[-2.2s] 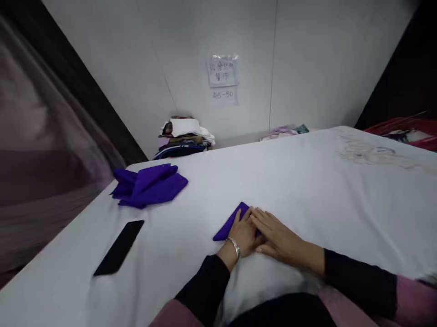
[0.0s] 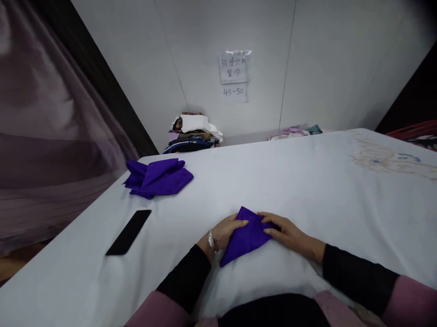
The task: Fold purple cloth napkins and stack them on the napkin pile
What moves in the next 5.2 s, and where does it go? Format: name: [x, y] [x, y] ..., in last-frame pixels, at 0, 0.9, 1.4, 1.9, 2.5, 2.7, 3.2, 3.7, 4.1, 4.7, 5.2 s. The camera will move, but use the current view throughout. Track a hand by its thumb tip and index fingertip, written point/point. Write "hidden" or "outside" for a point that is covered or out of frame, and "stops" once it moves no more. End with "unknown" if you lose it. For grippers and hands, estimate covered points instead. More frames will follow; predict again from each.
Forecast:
purple napkin folded into a triangle: [246, 235] [266, 208] [265, 220] [261, 209] [261, 198] [261, 197] [262, 194] stops
left hand: [249, 223]/[253, 218] [262, 199]/[263, 199] [256, 205]/[253, 203] [266, 186]/[262, 189] [260, 181]/[260, 184] [259, 177]/[259, 182] [260, 177]/[259, 180] [261, 179]/[261, 181] [262, 179]/[262, 182] [262, 178]/[264, 181] [264, 179]/[266, 183]
right hand: [267, 231]/[259, 224] [290, 198]/[286, 194] [277, 191]/[272, 186] [262, 178]/[258, 172] [261, 176]/[260, 166] [261, 176]/[260, 166] [261, 173]/[265, 176] stops

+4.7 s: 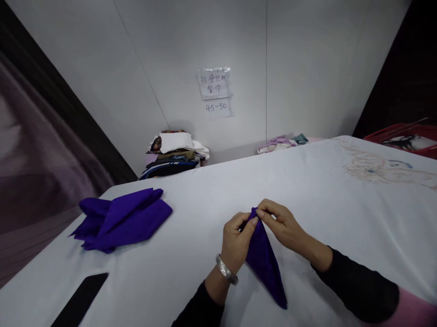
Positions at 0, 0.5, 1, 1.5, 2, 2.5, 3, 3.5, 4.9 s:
purple napkin folded into a triangle: [262, 255] [264, 257] [252, 239] [245, 235] stops
left hand: [257, 220]/[260, 220] [260, 222]/[264, 225] [238, 207]/[240, 212] [226, 213]/[223, 211] [222, 217]/[217, 208] [222, 213]/[222, 207] [242, 226]/[234, 212] stops
right hand: [259, 211]/[260, 221] [258, 211]/[259, 218] [248, 237]/[241, 215] [263, 234]/[254, 217] [242, 261]/[233, 231] unknown

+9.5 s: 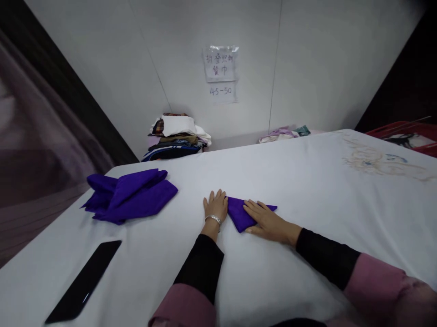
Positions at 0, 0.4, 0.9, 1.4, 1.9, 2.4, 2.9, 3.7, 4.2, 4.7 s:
right hand: [248, 231]/[243, 206] [273, 205]/[268, 200] [274, 208]/[268, 202] [277, 202]/[270, 196] [230, 226]/[227, 205] stops

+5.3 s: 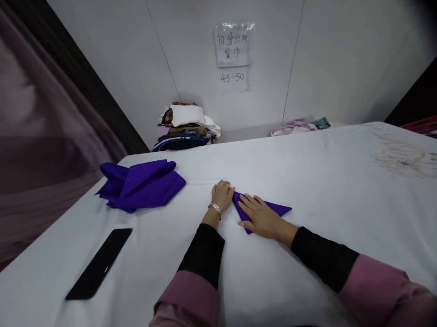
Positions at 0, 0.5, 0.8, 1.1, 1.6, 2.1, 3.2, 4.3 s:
purple napkin folded into a triangle: [256, 211] [256, 211] [256, 211] [256, 211] [256, 211] [256, 211] [256, 211] [265, 215]
left hand: [233, 188]/[233, 192] [228, 187]/[229, 190] [240, 189]/[241, 185] [250, 199]/[245, 188] [255, 204]/[246, 189] [258, 211]/[247, 189] [259, 211]/[246, 189] [262, 222]/[246, 202]
right hand: [240, 225]/[237, 202] [239, 224]/[237, 202] [239, 225]/[236, 202] [240, 225]/[236, 202] [249, 232]/[250, 202] [274, 234]/[271, 204] [286, 210]/[281, 202] [284, 201]/[278, 194]

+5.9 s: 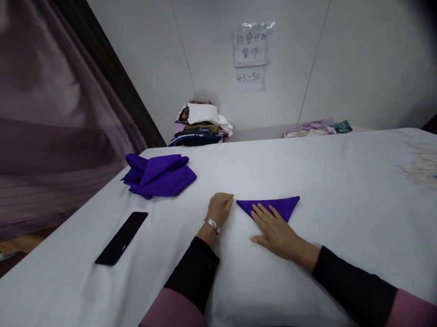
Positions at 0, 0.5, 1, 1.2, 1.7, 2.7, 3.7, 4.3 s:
purple napkin folded into a triangle: [271, 211] [271, 211] [271, 211] [271, 211] [271, 211] [269, 213] [275, 229] [268, 230]
left hand: [232, 199]/[236, 196] [236, 203]/[242, 201] [236, 197]/[240, 193] [260, 214]/[258, 198] [266, 223]/[259, 200] [267, 218]/[260, 206] [270, 223]/[266, 222] [264, 225]/[258, 223]
right hand: [253, 240]/[249, 213] [253, 239]/[249, 213] [252, 240]/[249, 211] [251, 240]/[248, 208] [278, 230]/[277, 204] [280, 209]/[288, 189] [284, 200]/[278, 194] [289, 201]/[284, 191]

